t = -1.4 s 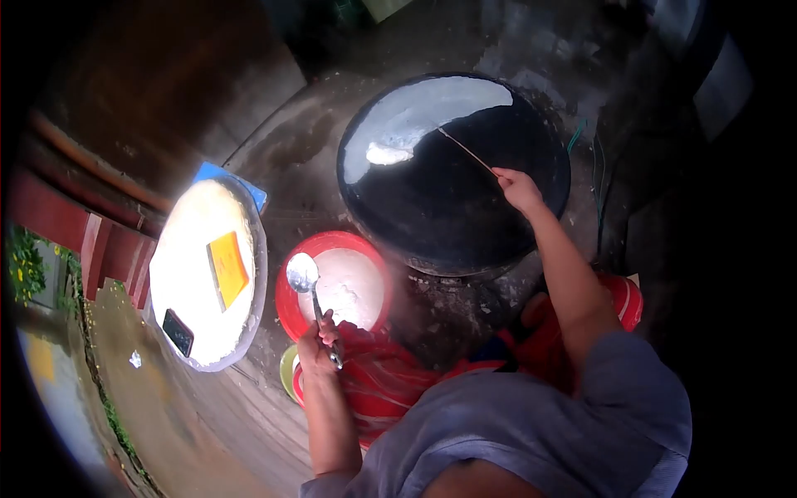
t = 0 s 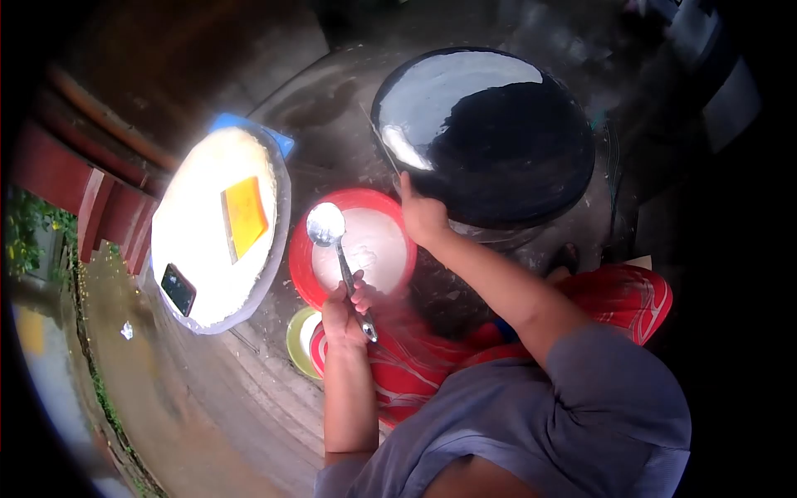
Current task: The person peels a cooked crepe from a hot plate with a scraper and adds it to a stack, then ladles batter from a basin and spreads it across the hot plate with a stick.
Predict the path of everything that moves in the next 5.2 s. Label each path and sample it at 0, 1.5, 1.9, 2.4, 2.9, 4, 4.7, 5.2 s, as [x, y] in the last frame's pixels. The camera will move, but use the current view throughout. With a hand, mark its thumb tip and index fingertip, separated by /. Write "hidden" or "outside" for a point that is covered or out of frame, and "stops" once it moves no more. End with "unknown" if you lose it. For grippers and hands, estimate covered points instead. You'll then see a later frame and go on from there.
wooden spreading stick: [391, 162] [445, 240] [466, 238] [530, 223] [539, 213] [603, 175] [596, 152] [602, 122]
metal ladle: [342, 261] [342, 275] [346, 274] [353, 269] [355, 264] [371, 236] [367, 228] [373, 213]
left hand: [340, 281]/[358, 273] [340, 289]/[357, 282] [344, 286]/[360, 281] [350, 281]/[364, 279] [351, 274]/[366, 271] [366, 244]/[375, 241] [361, 236]/[371, 232] [369, 226]/[381, 220]
right hand: [412, 205]/[411, 175] [447, 265]/[452, 226] [473, 263]/[480, 226] [533, 262]/[538, 226] [545, 241]/[546, 219] [620, 204]/[615, 183] [615, 169]/[608, 154] [622, 142]/[611, 123]

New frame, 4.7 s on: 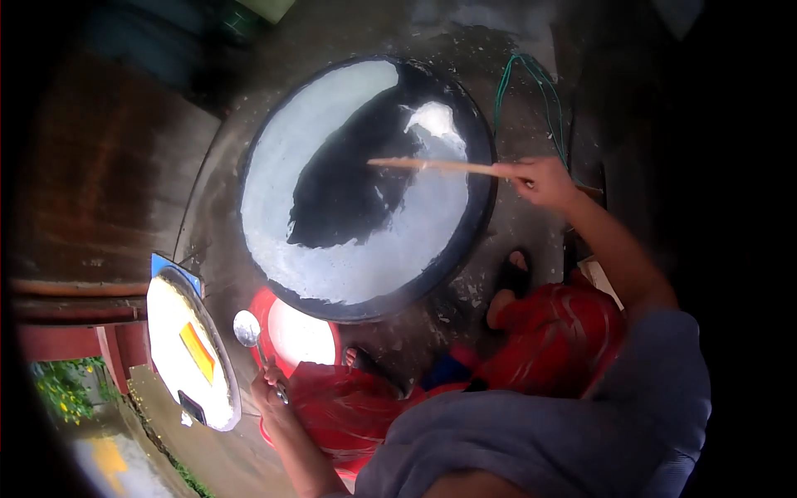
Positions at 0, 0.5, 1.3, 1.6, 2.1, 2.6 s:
wooden spreading stick: [479, 169] [487, 106] [437, 125] [404, 153] [392, 154] [354, 205]
right hand: [519, 179]/[498, 165] [529, 120]/[500, 103] [455, 141]/[444, 131] [433, 165]/[425, 153] [400, 171]/[393, 162] [379, 212]/[370, 201]

